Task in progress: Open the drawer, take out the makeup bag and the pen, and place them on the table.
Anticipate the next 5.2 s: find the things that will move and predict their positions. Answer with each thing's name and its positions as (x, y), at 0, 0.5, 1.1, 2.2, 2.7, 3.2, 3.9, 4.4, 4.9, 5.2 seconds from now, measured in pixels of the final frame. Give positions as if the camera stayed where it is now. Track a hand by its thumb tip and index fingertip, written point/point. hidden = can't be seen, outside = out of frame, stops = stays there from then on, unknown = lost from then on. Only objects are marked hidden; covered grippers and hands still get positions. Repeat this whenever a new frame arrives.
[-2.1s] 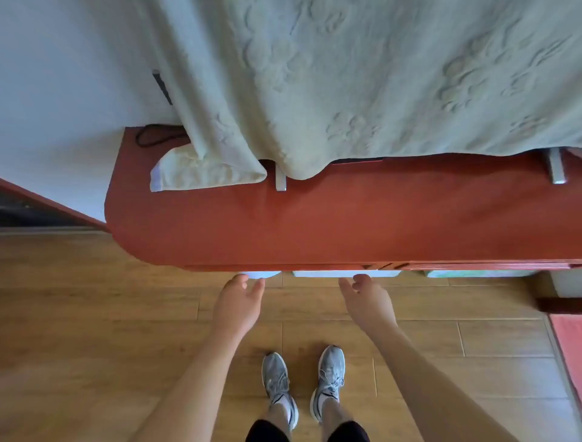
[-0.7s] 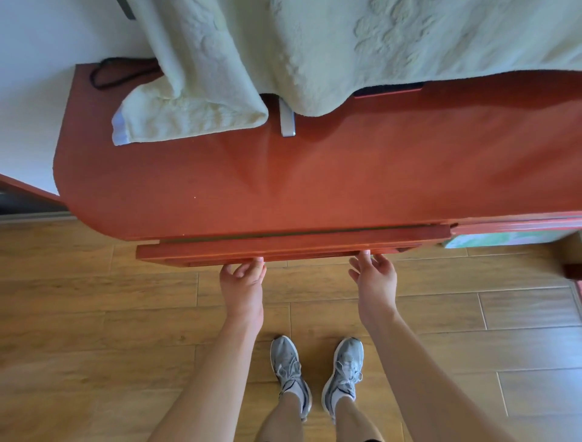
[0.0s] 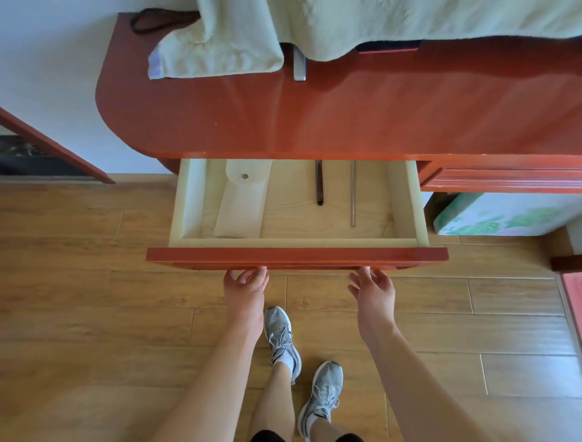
cream makeup pouch with snap flap: (244, 195) (244, 195) (244, 195) (244, 195) (258, 201) (258, 202) (243, 182) (267, 130) (266, 120) (266, 118)
left hand: (264, 267)/(237, 267) (261, 288)/(231, 272) (248, 281)/(225, 256) (253, 195)/(228, 179) (259, 197)/(235, 182) (257, 186)/(232, 189) (245, 172)/(217, 163) (270, 128)/(240, 111) (271, 127)/(241, 105) (284, 157)/(265, 126)
right hand: (363, 265)/(370, 267) (345, 286)/(366, 270) (366, 283)/(381, 251) (325, 193)/(336, 190) (322, 202)/(333, 191) (318, 230)/(335, 207) (318, 232)/(341, 248) (317, 234)/(333, 243) stops

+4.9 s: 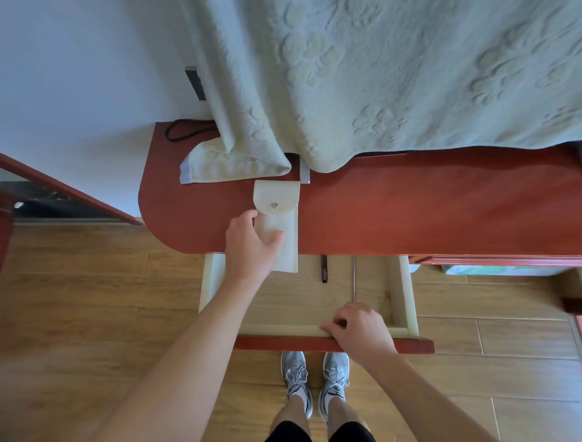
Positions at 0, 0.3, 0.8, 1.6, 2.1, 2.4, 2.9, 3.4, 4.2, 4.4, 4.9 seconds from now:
cream makeup pouch with snap flap: (276, 226) (277, 225) (277, 207) stops
dark makeup pen: (324, 268) (324, 268) (324, 268) (324, 268) (324, 268) (318, 264) (317, 266) (319, 278) (338, 230) (334, 209) (333, 194)
thin silver makeup pencil: (354, 279) (354, 279) (354, 279) (354, 279) (354, 279) (356, 273) (357, 272) (361, 281) (376, 231) (370, 211) (364, 196)
left hand: (280, 233)/(255, 213) (292, 258)/(275, 231) (292, 235)/(275, 211) (308, 267)/(294, 248) (328, 269)/(315, 256) (325, 265)/(320, 258) (321, 272)/(321, 271) (324, 294)/(326, 293) (344, 246)/(335, 229) (342, 222)/(333, 210) (342, 204)/(329, 189)
right hand: (321, 321)/(335, 326) (320, 322)/(335, 328) (321, 320)/(335, 328) (326, 316)/(336, 309) (345, 278)/(359, 262) (351, 278)/(357, 261) (357, 277)/(354, 267) (366, 297)/(367, 304) (383, 253)/(378, 252) (374, 232)/(372, 234) (362, 214)/(362, 209)

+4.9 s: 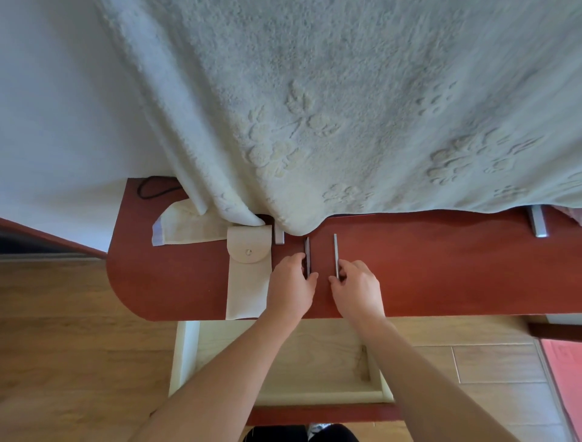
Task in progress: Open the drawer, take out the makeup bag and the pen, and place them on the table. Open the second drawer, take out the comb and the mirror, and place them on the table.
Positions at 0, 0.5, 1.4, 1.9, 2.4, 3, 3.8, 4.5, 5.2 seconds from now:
red wooden drawer: (286, 414) (286, 414) (286, 414) (282, 414) (283, 400) (282, 344) (281, 341) (282, 320) (282, 318)
left hand: (315, 268)/(303, 250) (316, 269)/(301, 250) (268, 409)/(263, 371) (239, 431)/(238, 406) (237, 415)/(237, 398) (240, 355)/(240, 340) (240, 347)/(220, 304) (237, 320)/(220, 310) (232, 323)/(221, 308)
right hand: (335, 277)/(335, 271) (332, 275)/(338, 265) (334, 408)/(339, 371) (341, 435)/(340, 421) (343, 414)/(338, 406) (336, 353)/(332, 342) (328, 345)/(332, 299) (337, 320)/(336, 302) (335, 324)/(336, 302)

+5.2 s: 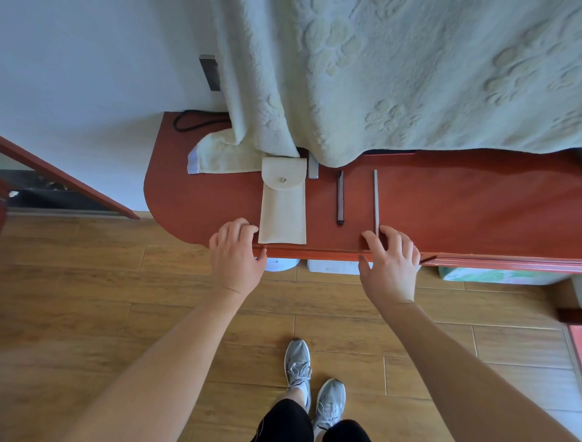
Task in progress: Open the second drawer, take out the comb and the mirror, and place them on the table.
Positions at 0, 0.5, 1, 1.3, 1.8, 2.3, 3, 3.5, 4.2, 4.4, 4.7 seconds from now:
red wooden drawer: (505, 263) (505, 263) (505, 263) (505, 263) (505, 263) (505, 263) (505, 263) (505, 263) (505, 263) (522, 266) (520, 265)
left hand: (262, 253)/(253, 235) (272, 270)/(253, 233) (280, 293)/(260, 247) (277, 303)/(263, 266) (346, 299)/(327, 244) (572, 333)/(535, 268) outside outside/(546, 284) (480, 262)/(453, 277) (477, 263)/(447, 271) (483, 260)/(452, 268)
right hand: (366, 260)/(370, 237) (369, 271)/(383, 238) (428, 312)/(427, 281) (455, 333)/(449, 302) (543, 360)/(529, 316) outside outside outside (567, 267)/(571, 293) (559, 268)/(555, 282) (555, 268)/(544, 273)

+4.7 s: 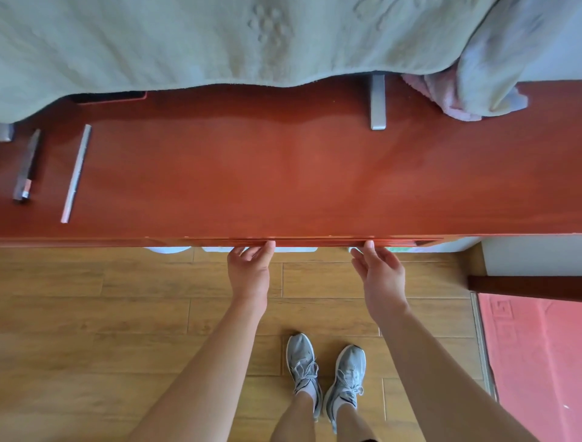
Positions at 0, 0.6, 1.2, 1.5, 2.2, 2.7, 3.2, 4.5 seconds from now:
red wooden drawer: (309, 242) (315, 290) (316, 349) (310, 369) stops
cream comb: hidden (279, 251) (279, 251) (279, 251) (279, 251) (279, 251) (279, 251) (281, 264)
left hand: (276, 238)/(261, 247) (273, 290)/(262, 298) (274, 338)/(253, 335) (275, 362)/(246, 343) outside/(235, 390) (275, 315)/(259, 277) (289, 265)/(271, 244) (286, 279)/(262, 250)
right hand: (367, 242)/(361, 249) (368, 289)/(367, 295) (372, 337)/(371, 336) (362, 363)/(376, 343) outside/(413, 394) (384, 328)/(394, 320) (355, 279)/(368, 265) (360, 287)/(364, 259)

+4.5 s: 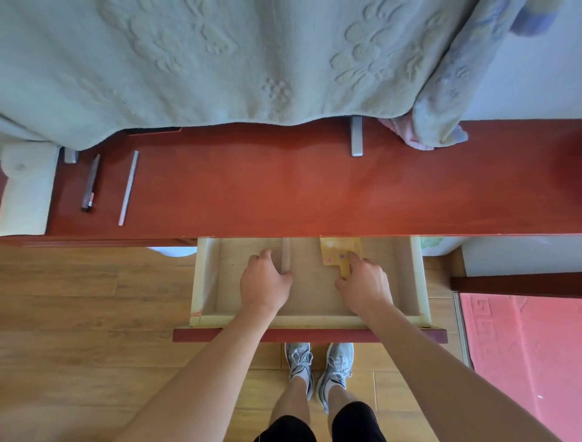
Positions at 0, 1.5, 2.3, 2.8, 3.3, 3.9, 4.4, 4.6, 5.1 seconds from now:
red wooden drawer: (309, 335) (309, 335) (309, 335) (309, 335) (309, 335) (309, 335) (309, 339) (310, 333) (307, 271)
cream comb: (283, 259) (269, 237) (266, 176) (269, 173) (267, 177) stops
yellow hand mirror: (341, 253) (343, 226) (322, 165) stops
left hand: (287, 270)/(268, 248) (276, 261)/(260, 239) (274, 189)/(254, 175) (281, 187)/(265, 180) (278, 194)/(254, 177) (272, 304)/(252, 264) (256, 347)/(251, 326) (254, 342)/(250, 324) (258, 277)/(253, 261)
right hand: (345, 276)/(348, 255) (351, 271)/(351, 233) (324, 194)/(328, 170) (322, 188)/(328, 169) (318, 197)/(333, 174) (340, 298)/(346, 265) (347, 339)/(349, 328) (349, 333)/(352, 331) (345, 268)/(346, 267)

